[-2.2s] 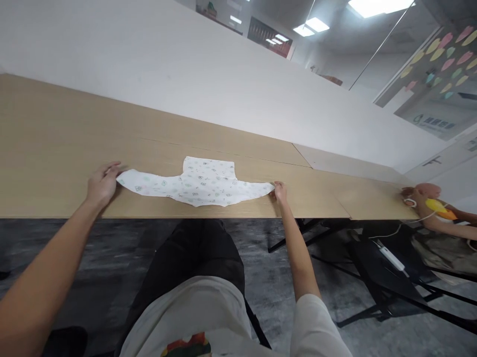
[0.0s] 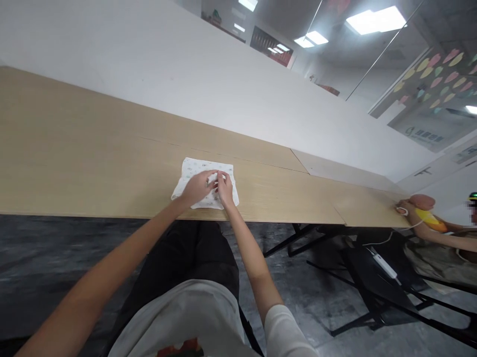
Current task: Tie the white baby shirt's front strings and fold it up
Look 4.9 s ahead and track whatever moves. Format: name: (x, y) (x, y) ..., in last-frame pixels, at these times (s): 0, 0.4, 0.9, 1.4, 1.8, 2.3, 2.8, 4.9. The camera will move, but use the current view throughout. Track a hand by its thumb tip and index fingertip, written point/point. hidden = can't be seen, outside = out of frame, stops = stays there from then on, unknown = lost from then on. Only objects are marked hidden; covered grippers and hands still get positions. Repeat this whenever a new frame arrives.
left hand: (214, 180)/(218, 171) (199, 199)/(203, 188) (181, 197)/(190, 196) (185, 199)/(188, 195) (176, 196)/(181, 195) (180, 188)/(182, 189) (188, 164)/(183, 159) (185, 173)/(183, 167)
right hand: (219, 173)/(217, 172) (218, 186)/(218, 178) (219, 188)/(217, 181) (224, 185)/(222, 181) (240, 193)/(231, 194) (238, 190)/(232, 191) (232, 171)/(233, 169) unknown

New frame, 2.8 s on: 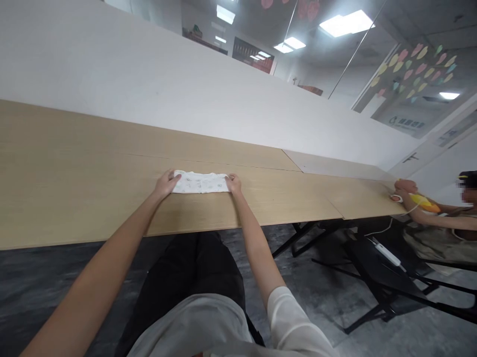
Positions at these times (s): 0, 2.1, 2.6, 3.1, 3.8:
left hand: (181, 176)/(176, 171) (179, 185)/(177, 179) (178, 185)/(176, 179) stops

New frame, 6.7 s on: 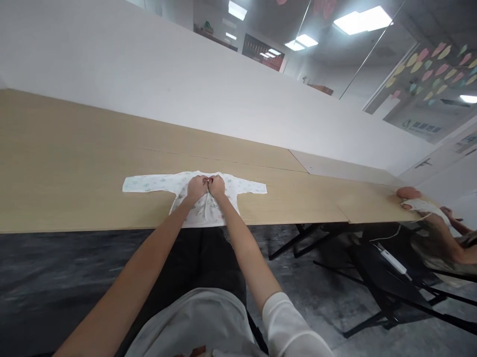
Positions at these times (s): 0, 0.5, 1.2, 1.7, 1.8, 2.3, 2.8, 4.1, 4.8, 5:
right hand: (211, 179)/(207, 180) (210, 181)/(207, 181) (211, 182)/(206, 182) (211, 182)/(206, 182) (211, 182)/(206, 182) (211, 182)/(208, 178) (215, 181)/(212, 177) (213, 188)/(210, 189) (210, 185)/(210, 185) (210, 186)/(210, 184)

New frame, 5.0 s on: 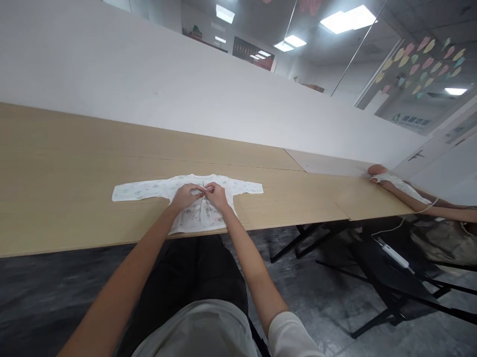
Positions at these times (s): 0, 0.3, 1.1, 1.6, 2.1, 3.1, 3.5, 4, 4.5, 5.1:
left hand: (204, 193)/(204, 192) (204, 192)/(204, 194) (201, 204)/(202, 206) (202, 204)/(201, 206) (201, 205)/(204, 204) (198, 182)/(200, 175) (203, 183)/(205, 181) stops
right hand: (205, 192)/(205, 189) (211, 192)/(208, 188) (207, 206)/(204, 206) (208, 204)/(204, 205) (203, 204)/(202, 202) (201, 182)/(203, 180) (209, 183)/(204, 181) stops

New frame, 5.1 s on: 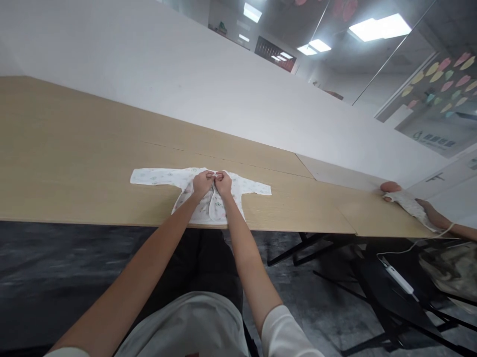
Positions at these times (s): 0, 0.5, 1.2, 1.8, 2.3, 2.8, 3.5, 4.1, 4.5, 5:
left hand: (213, 177)/(214, 175) (211, 177)/(215, 176) (209, 177)/(213, 175) (209, 182)/(212, 179) (206, 187)/(214, 187) (213, 187)/(214, 189) stops
right hand: (217, 179)/(215, 175) (217, 180)/(215, 175) (218, 180)/(217, 175) (217, 180)/(213, 178) (212, 187)/(213, 187) (217, 189)/(215, 185) (214, 189)/(213, 186) (219, 188)/(216, 190) (221, 189)/(218, 184) (218, 188)/(218, 183)

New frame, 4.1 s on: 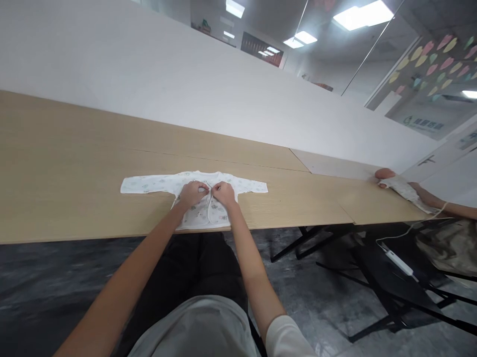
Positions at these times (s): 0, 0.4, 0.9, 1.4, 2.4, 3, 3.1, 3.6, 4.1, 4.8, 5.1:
left hand: (207, 190)/(209, 191) (207, 190)/(209, 192) (208, 190)/(210, 190) (208, 189)/(209, 189) (205, 190)/(205, 191) (206, 188)/(208, 188) (206, 188)/(207, 188) (200, 202)/(208, 202) (208, 203)/(210, 202) stops
right hand: (215, 189)/(212, 192) (217, 191)/(213, 186) (213, 189)/(213, 184) (212, 187)/(212, 182) (213, 190)/(213, 186) (212, 190)/(210, 184) (212, 190)/(209, 183) (204, 203)/(205, 198) (213, 202)/(210, 194) (214, 201)/(213, 188) (216, 202)/(210, 192)

